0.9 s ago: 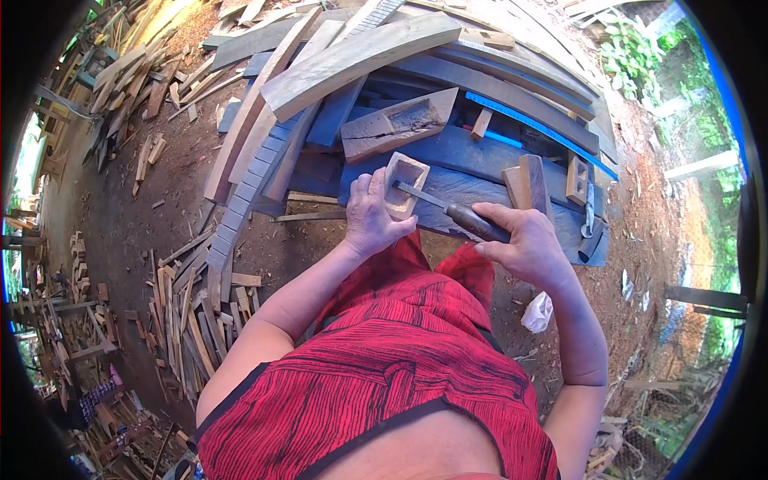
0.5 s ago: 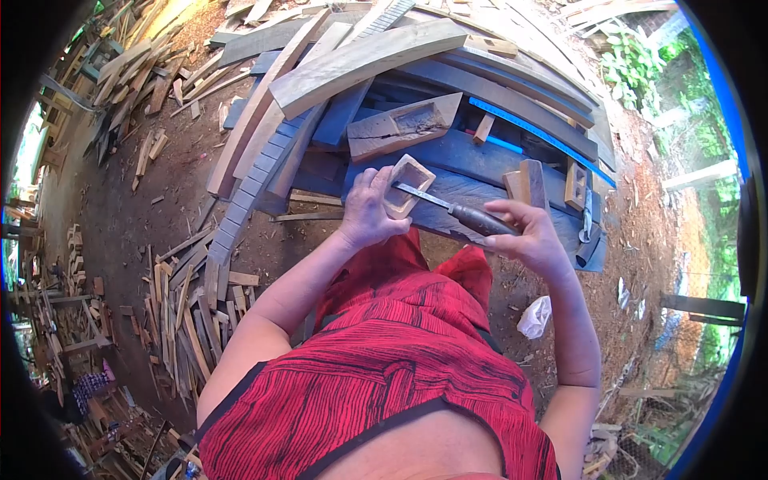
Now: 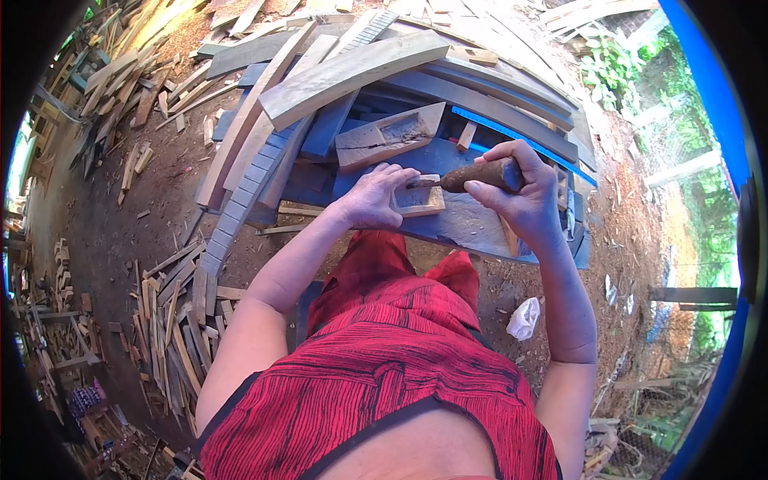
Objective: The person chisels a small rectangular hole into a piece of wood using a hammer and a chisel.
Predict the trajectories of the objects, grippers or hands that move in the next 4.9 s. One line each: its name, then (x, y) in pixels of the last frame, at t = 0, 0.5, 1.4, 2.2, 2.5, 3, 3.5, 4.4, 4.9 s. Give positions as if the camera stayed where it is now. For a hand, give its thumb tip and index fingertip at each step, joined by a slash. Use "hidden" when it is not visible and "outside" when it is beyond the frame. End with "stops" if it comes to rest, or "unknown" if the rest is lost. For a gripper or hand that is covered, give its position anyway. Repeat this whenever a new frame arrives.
long wooden block mallet: hidden hidden (520, 204) (508, 177) (696, 226) (513, 180) (627, 146) (533, 169) (534, 164)
left hand: (396, 217)/(415, 173) (394, 218)/(416, 174) (483, 197)/(491, 181) (485, 206)/(479, 188) (481, 207)/(478, 189) (485, 206)/(480, 188) (486, 208)/(484, 188) (490, 211)/(484, 189) (480, 212)/(482, 188)
right hand: (471, 186)/(488, 162) (450, 200)/(469, 177) (517, 222)/(543, 211) (524, 236)/(549, 201) (623, 236)/(654, 185) (513, 243)/(531, 200) (588, 211)/(607, 172) (534, 227)/(562, 183) (531, 242)/(558, 206)

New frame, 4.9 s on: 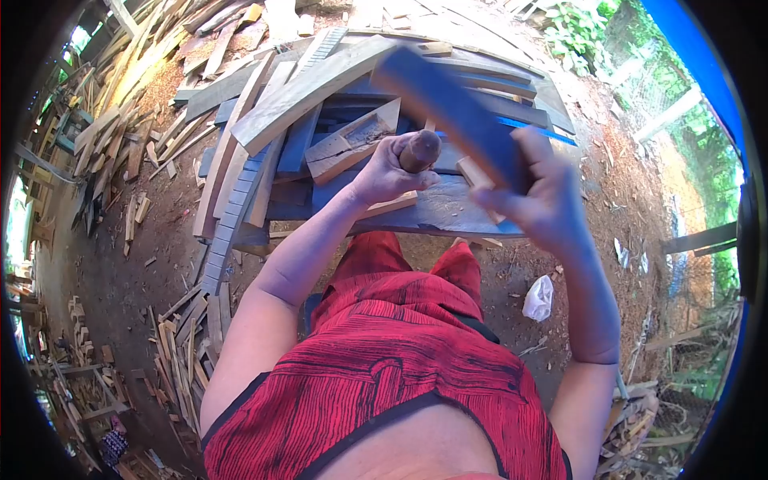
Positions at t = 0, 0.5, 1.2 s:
chisel with dark wooden handle: (415, 154) (390, 158) (388, 158)
long wooden block mallet: (458, 120) (518, 87) (476, 121)
left hand: (435, 185)/(433, 163) (421, 183)/(409, 170) (423, 177)/(411, 166)
right hand: (477, 195)/(498, 154) (454, 188)/(485, 138) (456, 182)/(472, 165)

